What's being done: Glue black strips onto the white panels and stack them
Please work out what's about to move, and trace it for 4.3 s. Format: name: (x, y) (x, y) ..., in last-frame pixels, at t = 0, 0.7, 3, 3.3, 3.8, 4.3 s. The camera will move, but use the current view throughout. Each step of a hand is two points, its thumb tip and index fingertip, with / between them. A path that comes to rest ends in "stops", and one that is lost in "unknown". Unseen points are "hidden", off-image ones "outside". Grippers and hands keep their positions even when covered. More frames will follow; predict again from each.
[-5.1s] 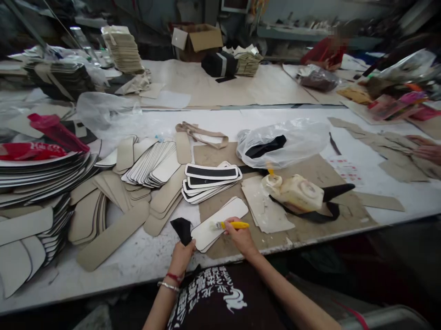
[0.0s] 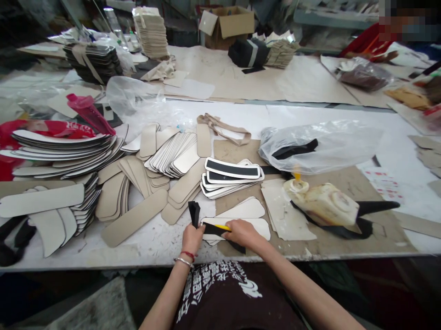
yellow glue brush: (223, 227) (259, 221) (266, 220) stops
black strip: (226, 235) (238, 226) (238, 228) (235, 228) stops
right hand: (226, 235)/(229, 233) (259, 227)/(260, 224) (267, 224)/(266, 223) (265, 225)/(265, 224) (261, 223)/(262, 224) (261, 222)/(262, 224)

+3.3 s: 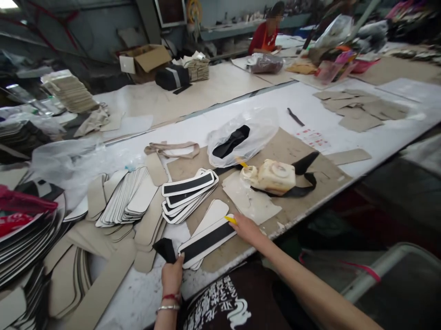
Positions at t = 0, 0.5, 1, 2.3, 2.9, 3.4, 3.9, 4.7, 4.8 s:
yellow glue brush: (232, 220) (230, 220) (232, 219) (239, 213) (242, 212) (251, 201) (255, 201) (238, 209) (236, 206)
bunch of black strips: (165, 249) (166, 250) (167, 249) (168, 247) hidden hidden hidden (150, 253) (150, 251)
white panel: (208, 241) (208, 241) (208, 241) (209, 239) (223, 227) (227, 217) (211, 225) (200, 225) (198, 225)
black strip: (208, 241) (207, 240) (207, 240) (209, 238) (223, 227) (227, 217) (211, 225) (200, 224) (198, 225)
right hand: (231, 223)/(233, 222) (230, 223)/(232, 223) (229, 223)/(232, 222) (234, 215)/(239, 218) (233, 222)/(237, 223) (243, 205)/(239, 211) (249, 197)/(249, 210) (227, 205)/(234, 212) (226, 204)/(232, 209)

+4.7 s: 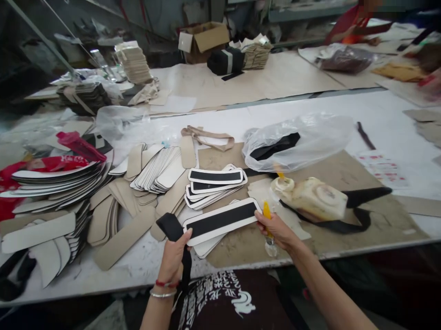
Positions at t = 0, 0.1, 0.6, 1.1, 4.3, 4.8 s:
yellow glue brush: (268, 220) (266, 216) (263, 215) (264, 219) (311, 188) (218, 236)
bunch of black strips: (171, 228) (171, 226) (169, 225) (167, 228) (181, 233) (180, 233)
white panel: (223, 221) (220, 221) (221, 221) (221, 223) (215, 184) (215, 184)
black strip: (223, 220) (220, 220) (222, 221) (222, 221) (215, 184) (215, 184)
left hand: (192, 230)/(190, 237) (192, 229)/(190, 236) (191, 227)/(191, 226) (188, 229)/(191, 228) (194, 239)/(194, 247) (190, 241)/(191, 247)
right hand: (256, 212)/(261, 221) (255, 210)/(259, 217) (249, 211)/(256, 218) (249, 214)/(257, 222) (303, 187)/(299, 189) (212, 234)/(212, 235)

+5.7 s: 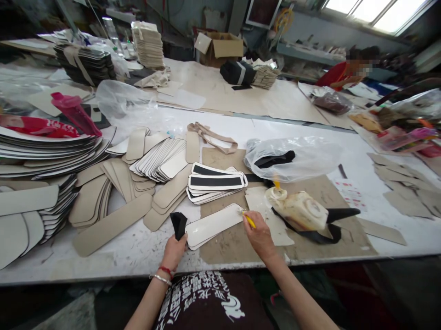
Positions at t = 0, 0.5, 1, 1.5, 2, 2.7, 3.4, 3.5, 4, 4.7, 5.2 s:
yellow glue brush: (249, 219) (230, 232) (212, 235) (246, 220) (268, 223) (225, 229) (227, 230) (210, 229) (193, 229) (237, 209) (236, 210)
bunch of black strips: (178, 225) (179, 225) (178, 224) (180, 223) (160, 227) (195, 237) (163, 242) (170, 232) (174, 230) (175, 226) (177, 226)
black strip: hidden hidden hidden hidden hidden (208, 226) (228, 241) (216, 241) (209, 237) (213, 224) (213, 224)
left hand: (187, 234)/(186, 241) (187, 234)/(186, 241) (186, 234)/(186, 241) (185, 233)/(185, 240) (179, 232)/(180, 240) (213, 241)/(216, 240) (185, 243)/(182, 243) (186, 240)/(183, 238) (188, 236)/(187, 243) (188, 233)/(187, 244) (187, 231)/(186, 239)
right hand: (244, 219)/(241, 216) (227, 230)/(222, 227) (209, 233)/(208, 233) (243, 219)/(241, 217) (261, 220)/(258, 218) (214, 231)/(217, 234) (224, 233)/(229, 237) (205, 234)/(210, 237) (194, 231)/(196, 230) (235, 212)/(238, 212) (233, 212)/(236, 213)

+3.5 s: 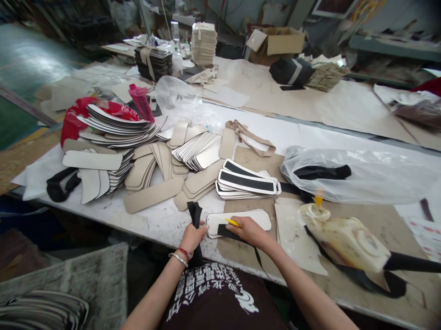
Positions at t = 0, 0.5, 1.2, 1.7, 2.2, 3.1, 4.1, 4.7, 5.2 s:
yellow glue brush: (234, 223) (215, 219) (263, 213) (262, 214) (261, 213) (261, 213) (267, 213) (273, 215) (290, 225)
bunch of black strips: (195, 214) (198, 213) (200, 211) (201, 211) (202, 211) (202, 209) (203, 209) (202, 208) (191, 210)
black strip: (238, 236) (230, 231) (234, 221) (234, 221) (234, 220) (234, 221) (233, 221) (234, 221) (238, 222)
left hand: (209, 226)/(206, 224) (210, 223)/(208, 229) (210, 221)/(208, 230) (210, 218)/(207, 225) (209, 219)/(204, 219) (209, 218)/(205, 217) (209, 219)/(206, 218) (209, 218)/(206, 217) (204, 217)/(204, 223)
right hand: (228, 226)/(232, 230) (216, 221)/(218, 220) (260, 215)/(263, 217) (258, 215)/(261, 217) (258, 215)/(261, 217) (258, 215)/(261, 217) (261, 214)/(266, 219) (266, 215)/(271, 219) (274, 217)/(280, 224)

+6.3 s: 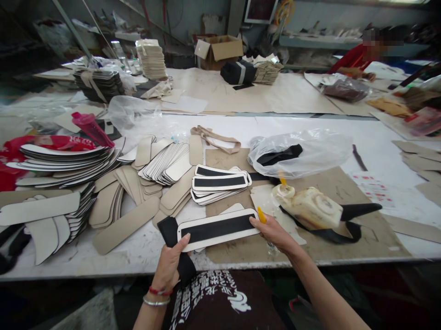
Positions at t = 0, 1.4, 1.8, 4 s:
yellow glue brush: (263, 219) (257, 185) (298, 201) hidden
bunch of black strips: (170, 233) (172, 196) (182, 232) (182, 221)
white panel: (219, 228) (216, 183) stops
black strip: (219, 227) (216, 183) stops
white panel: (229, 211) (229, 211) (224, 219) (218, 224)
left hand: (189, 236)/(189, 232) (189, 198)/(187, 206) (194, 241)/(193, 237) (191, 230)/(188, 241)
right hand: (251, 218)/(254, 224) (250, 180)/(251, 190) (305, 189)/(291, 195) unknown

